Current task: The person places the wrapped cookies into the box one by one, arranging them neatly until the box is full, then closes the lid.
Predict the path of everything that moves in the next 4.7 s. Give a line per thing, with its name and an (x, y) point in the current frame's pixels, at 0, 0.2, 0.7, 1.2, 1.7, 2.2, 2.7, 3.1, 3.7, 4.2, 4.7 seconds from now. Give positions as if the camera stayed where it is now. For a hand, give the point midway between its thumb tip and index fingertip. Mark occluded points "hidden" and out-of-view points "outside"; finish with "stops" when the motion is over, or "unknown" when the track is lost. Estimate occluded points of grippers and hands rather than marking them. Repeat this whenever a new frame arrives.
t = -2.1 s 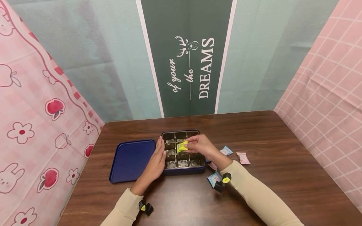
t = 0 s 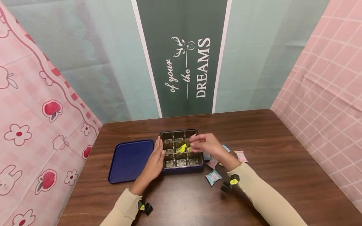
right hand: (194, 144) (196, 144) (202, 143) (207, 144) (209, 147) (209, 151) (208, 153) (210, 154) (212, 152) (215, 150) (217, 147)

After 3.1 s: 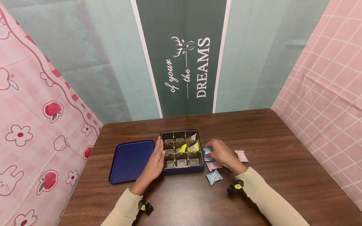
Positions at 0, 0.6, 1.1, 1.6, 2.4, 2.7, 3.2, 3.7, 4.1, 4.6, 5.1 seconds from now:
blue wrapped cookie: (208, 154) (209, 154) (210, 153) (210, 150) (207, 150) (205, 152) (201, 154) (198, 155) (197, 156) (194, 158) (195, 161)
right hand: (210, 154) (213, 151) (215, 150) (217, 147) (214, 147) (212, 148) (208, 150) (205, 151) (204, 152) stops

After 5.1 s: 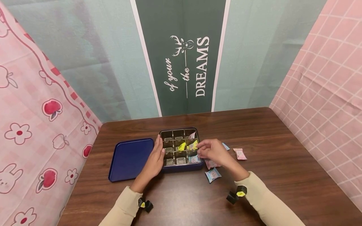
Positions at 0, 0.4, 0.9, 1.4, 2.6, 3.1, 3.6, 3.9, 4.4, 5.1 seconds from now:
right hand: (202, 151) (204, 151) (210, 149) (212, 153) (217, 161) (218, 163) (218, 163) (219, 163) (219, 164) (218, 161)

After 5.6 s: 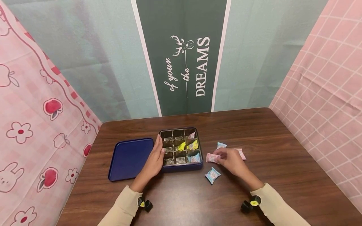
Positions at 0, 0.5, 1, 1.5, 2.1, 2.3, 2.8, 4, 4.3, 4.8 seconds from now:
pink wrapped cookie: (213, 158) (214, 154) (215, 152) (213, 147) (209, 141) (206, 139) (202, 137) (190, 132) (188, 131) (183, 132)
right hand: (220, 159) (221, 155) (222, 153) (220, 147) (216, 140) (214, 138) (209, 136) (197, 130) (194, 130) (190, 130)

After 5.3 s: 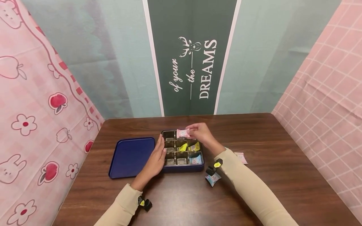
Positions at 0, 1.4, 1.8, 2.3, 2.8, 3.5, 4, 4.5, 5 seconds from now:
right hand: (190, 132) (187, 132) (186, 132) (187, 132) (192, 131) (198, 134) (204, 136) (211, 137) (218, 140)

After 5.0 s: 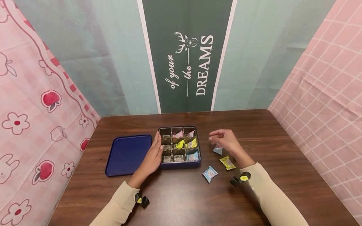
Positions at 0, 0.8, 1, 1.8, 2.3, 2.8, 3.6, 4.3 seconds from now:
right hand: (214, 137) (223, 141) (223, 142) (222, 144) (222, 147) (223, 145) (224, 141) (220, 140)

